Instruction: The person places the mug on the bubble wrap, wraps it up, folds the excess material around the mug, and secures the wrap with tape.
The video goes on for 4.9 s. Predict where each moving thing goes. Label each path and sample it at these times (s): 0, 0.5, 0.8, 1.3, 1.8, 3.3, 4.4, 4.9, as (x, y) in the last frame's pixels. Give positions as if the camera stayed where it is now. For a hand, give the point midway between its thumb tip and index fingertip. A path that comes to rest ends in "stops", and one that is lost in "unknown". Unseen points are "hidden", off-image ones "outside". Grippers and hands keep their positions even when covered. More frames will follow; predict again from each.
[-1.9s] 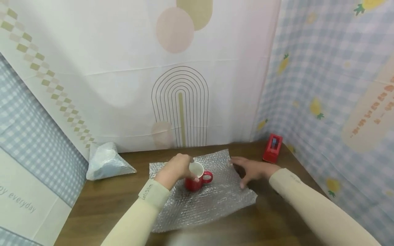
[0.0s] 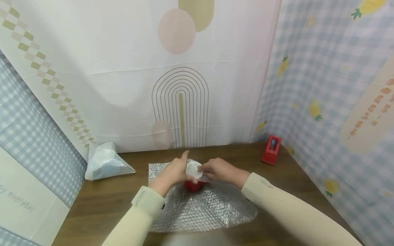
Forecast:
bubble wrap sheet: (199, 198) (197, 198) (197, 198) (207, 191) (209, 190) (207, 189) (210, 191) (207, 186)
left hand: (192, 166) (150, 199) (157, 207) (175, 171) (186, 162) (175, 158) (199, 171) (191, 174)

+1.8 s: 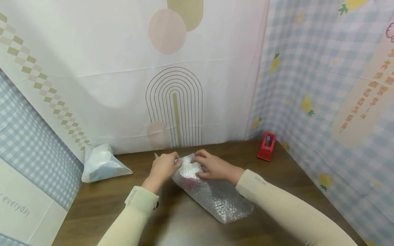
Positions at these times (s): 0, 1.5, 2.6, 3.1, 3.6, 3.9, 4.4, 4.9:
bubble wrap sheet: (205, 188) (203, 187) (206, 189) (203, 184) (208, 176) (209, 174) (209, 172) (202, 170)
left hand: (181, 161) (170, 158) (194, 170) (187, 173) (193, 176) (195, 176) (189, 175) (194, 176)

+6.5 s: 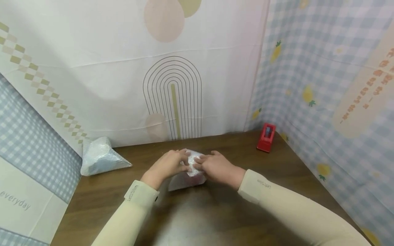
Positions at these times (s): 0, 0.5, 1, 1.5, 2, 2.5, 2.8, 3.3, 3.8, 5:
strip of clear tape: hidden hidden hidden hidden (268, 138) (265, 141) (266, 143) (266, 142) (265, 145) (230, 140)

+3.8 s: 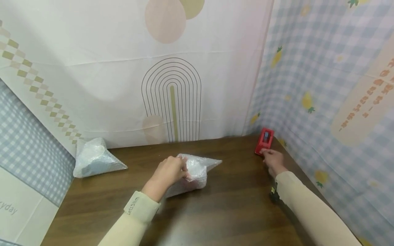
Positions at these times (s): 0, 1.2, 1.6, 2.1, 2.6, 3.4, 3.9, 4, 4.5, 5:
strip of clear tape: (263, 150) (228, 144) (192, 153) (190, 154) (191, 157) (195, 163) hidden hidden hidden hidden
right hand: (264, 150) (230, 140) (197, 147) (193, 155) (196, 156) (199, 158) (201, 170) (201, 170) (201, 171) (203, 174)

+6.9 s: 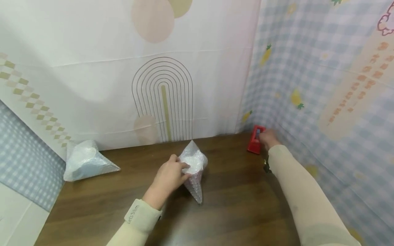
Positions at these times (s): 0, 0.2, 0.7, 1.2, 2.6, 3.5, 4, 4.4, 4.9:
strip of clear tape: hidden hidden (258, 138) (258, 142) (256, 145) stops

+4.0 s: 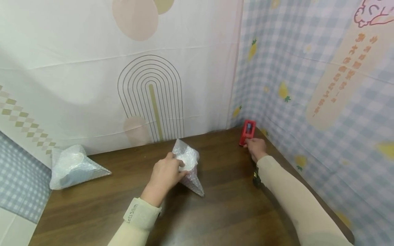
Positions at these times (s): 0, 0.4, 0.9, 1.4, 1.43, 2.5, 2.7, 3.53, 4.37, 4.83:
red mug: (188, 165) (188, 165) (188, 165) (188, 165) (188, 165) (189, 165) (189, 165) (188, 165) (186, 170) (186, 172)
strip of clear tape: (246, 140) (246, 141) (247, 141) (246, 141) (246, 141) (246, 144) (246, 144) (240, 145) (180, 151) (180, 151)
left hand: (187, 170) (187, 170) (187, 170) (187, 170) (187, 170) (187, 170) (187, 170) (187, 170) (184, 166) (178, 153)
right hand: (247, 142) (248, 143) (248, 143) (248, 143) (247, 143) (247, 144) (247, 145) (238, 147) (183, 153) (182, 154)

